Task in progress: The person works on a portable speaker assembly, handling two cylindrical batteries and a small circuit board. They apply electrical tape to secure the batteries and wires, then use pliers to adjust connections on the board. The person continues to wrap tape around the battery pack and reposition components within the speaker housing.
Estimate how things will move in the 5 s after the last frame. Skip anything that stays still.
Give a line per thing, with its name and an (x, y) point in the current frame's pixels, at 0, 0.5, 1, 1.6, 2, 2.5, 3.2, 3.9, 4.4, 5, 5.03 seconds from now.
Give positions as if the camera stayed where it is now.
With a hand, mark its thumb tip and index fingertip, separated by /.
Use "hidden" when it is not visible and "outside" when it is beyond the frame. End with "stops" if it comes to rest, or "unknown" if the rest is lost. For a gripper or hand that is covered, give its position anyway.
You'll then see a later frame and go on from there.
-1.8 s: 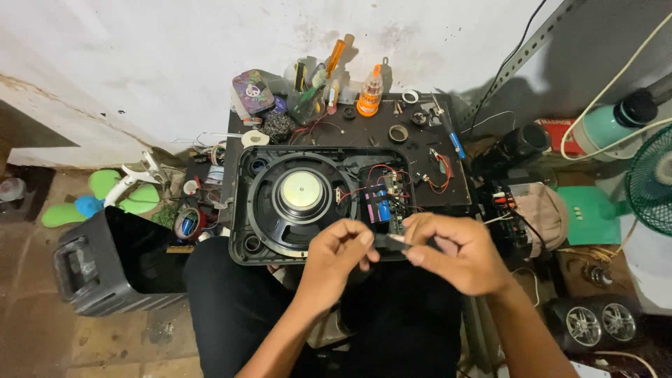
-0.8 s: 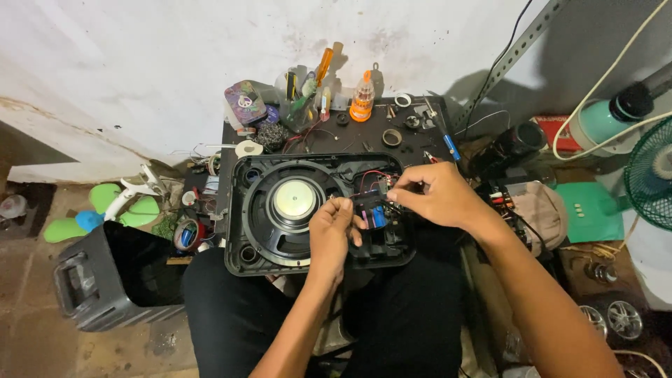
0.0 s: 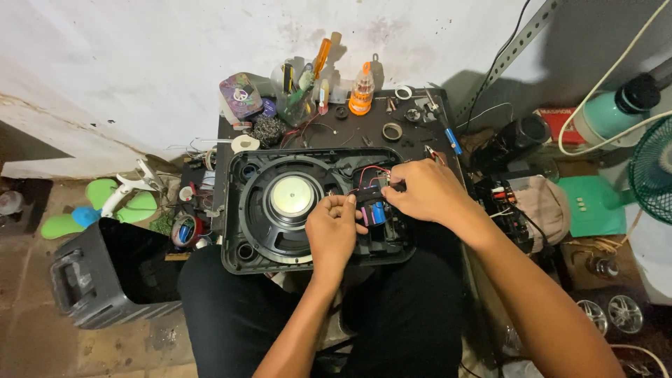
black electrical tape roll: (397, 186) (396, 184) (395, 186) (396, 185) (397, 184) (395, 186) (396, 186) (398, 188) (405, 186) (411, 186) (411, 186)
left hand: (349, 199)/(351, 202) (348, 197)/(350, 201) (348, 197)/(351, 202) (348, 196)/(351, 201) (349, 196)/(351, 201) (351, 197)/(351, 201) (353, 201)/(351, 204) (369, 202)/(360, 199) (368, 201)/(359, 200) (376, 196)/(362, 200) (376, 196)/(362, 200)

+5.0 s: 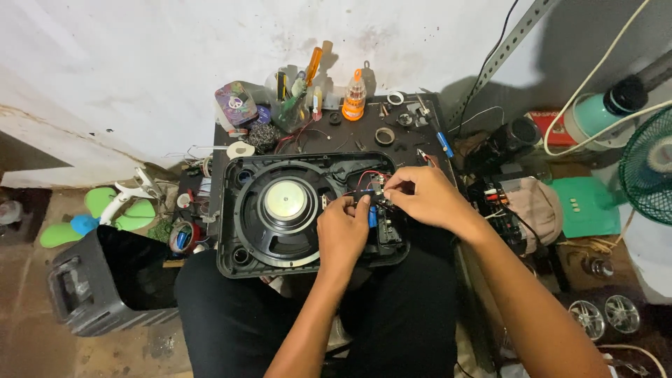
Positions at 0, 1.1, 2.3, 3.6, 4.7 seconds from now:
blue and pink battery pack: (372, 210) (370, 204) (361, 203) (350, 202) (333, 264)
black electrical tape roll: (402, 189) (398, 194) hidden (374, 182) (344, 234)
left hand: (369, 199)/(356, 204) (372, 199)/(357, 204) (374, 202)/(354, 201) (373, 198)/(352, 202) (225, 209)/(235, 226)
right hand: (390, 192)/(385, 188) (383, 196)/(382, 194) (385, 189)/(400, 204) (391, 191)/(389, 184) (409, 225)/(396, 218)

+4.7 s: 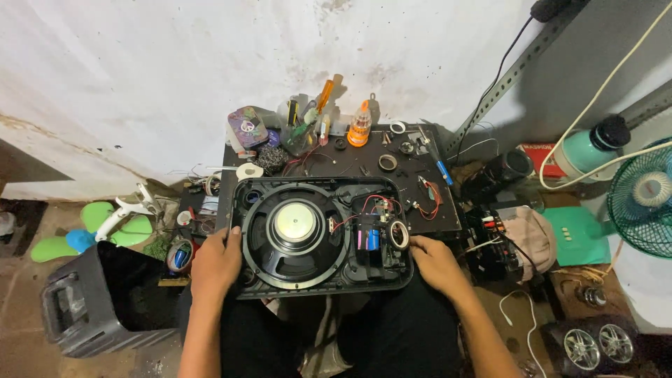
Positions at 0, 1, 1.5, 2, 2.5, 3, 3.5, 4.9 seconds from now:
black speaker housing panel with woofer: (320, 236) (340, 309) (335, 319) (331, 329) (314, 310) (310, 296) (316, 254) (319, 235)
metal cutter blade: hidden (363, 202) (363, 202) (367, 205) (369, 201) (381, 194) (391, 175) (405, 216)
left hand: (234, 228)/(242, 245) (235, 338)/(244, 335) unknown
right hand: (412, 249)/(399, 242) (453, 278)/(435, 280) (437, 255)/(429, 266) (384, 224)/(395, 227) (385, 216)/(398, 212) (391, 197)/(387, 202) (410, 176)/(401, 177) (420, 221)/(414, 214)

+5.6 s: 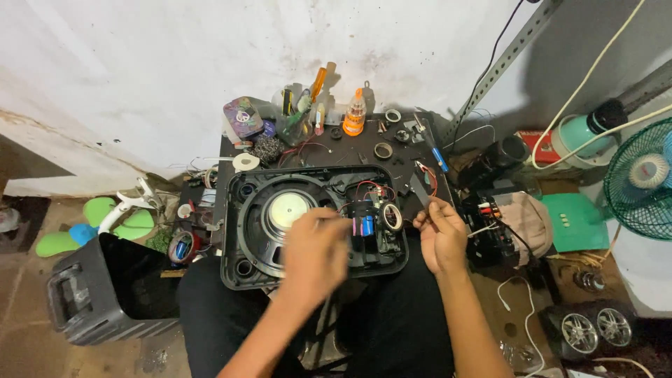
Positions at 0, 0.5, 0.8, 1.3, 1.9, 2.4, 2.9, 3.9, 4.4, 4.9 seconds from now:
black electrical tape roll: (391, 215) (398, 218) (389, 203) (378, 193) (380, 201) (377, 205) (370, 203) (406, 221) (455, 201) (432, 206)
metal cutter blade: (420, 192) (424, 189) (427, 190) (414, 217) (392, 219) (394, 219) (406, 211) (449, 219) (472, 191) (437, 197)
left hand: (338, 236)/(351, 224) (385, 227)/(389, 225) (389, 209)/(387, 201) (374, 198)/(369, 193) (376, 205)/(368, 197) (374, 210)/(370, 203) (368, 208)/(364, 202) (413, 228)/(405, 215) (402, 246)/(394, 215) (206, 258)/(203, 245)
right hand: (433, 203)/(428, 199) (434, 203)/(429, 199) (433, 204)/(428, 200) (411, 234)/(404, 236) (384, 227)/(380, 234) (387, 221)/(380, 226) (409, 218)/(403, 222) (417, 237)/(425, 216) (453, 212)/(451, 207) (435, 211)/(444, 208)

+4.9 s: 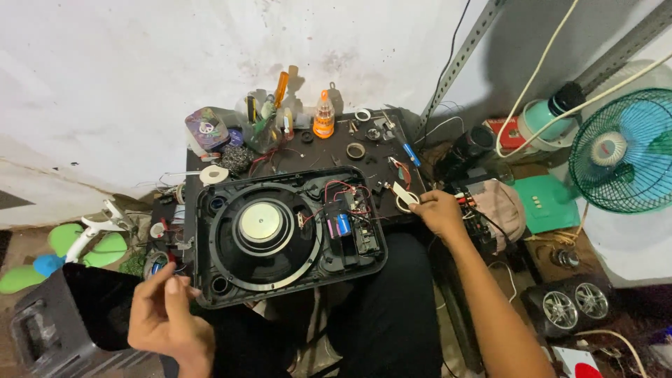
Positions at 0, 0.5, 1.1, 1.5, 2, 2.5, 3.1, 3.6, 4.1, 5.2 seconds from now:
blue and pink battery pack: (338, 222) (338, 222) (334, 222) (330, 220) (337, 218) (338, 220) (340, 222) (342, 224) (343, 222) (351, 242)
left hand: (171, 280)/(168, 267) (297, 266)/(299, 253) (326, 232)/(325, 215) (330, 226)/(326, 208) (332, 229)/(324, 210) (333, 230)/(323, 210) (329, 220)/(324, 216) (331, 210)/(329, 218) (332, 212)/(327, 219) (346, 225)/(327, 250)
right hand: (411, 206)/(420, 202) (412, 204)/(423, 199) (403, 194)/(401, 184) (337, 224)/(333, 210) (341, 225)/(344, 208) (343, 215)/(348, 211) (338, 212)/(345, 210) (339, 210)/(344, 209) (347, 207)/(346, 205) (365, 251)/(362, 248)

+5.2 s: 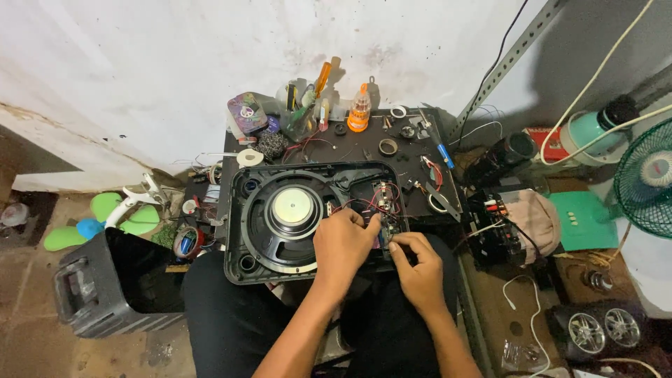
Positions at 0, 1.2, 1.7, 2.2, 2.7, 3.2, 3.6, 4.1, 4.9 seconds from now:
blue and pink battery pack: (380, 234) (374, 229) (377, 213) (377, 220) (376, 225) (377, 223) (376, 223) (381, 217) (381, 228)
left hand: (376, 217)/(356, 240) (363, 267)/(357, 261) (258, 166)/(255, 167) (226, 168)/(225, 163) (230, 170)/(231, 166) stops
right hand: (393, 244)/(389, 242) (375, 237)/(388, 226) (370, 221)/(384, 215) (368, 227)/(385, 230) (367, 234)/(383, 236) (374, 230)/(388, 230) (372, 233)/(387, 227) (385, 217)/(401, 219) (383, 222)/(397, 221)

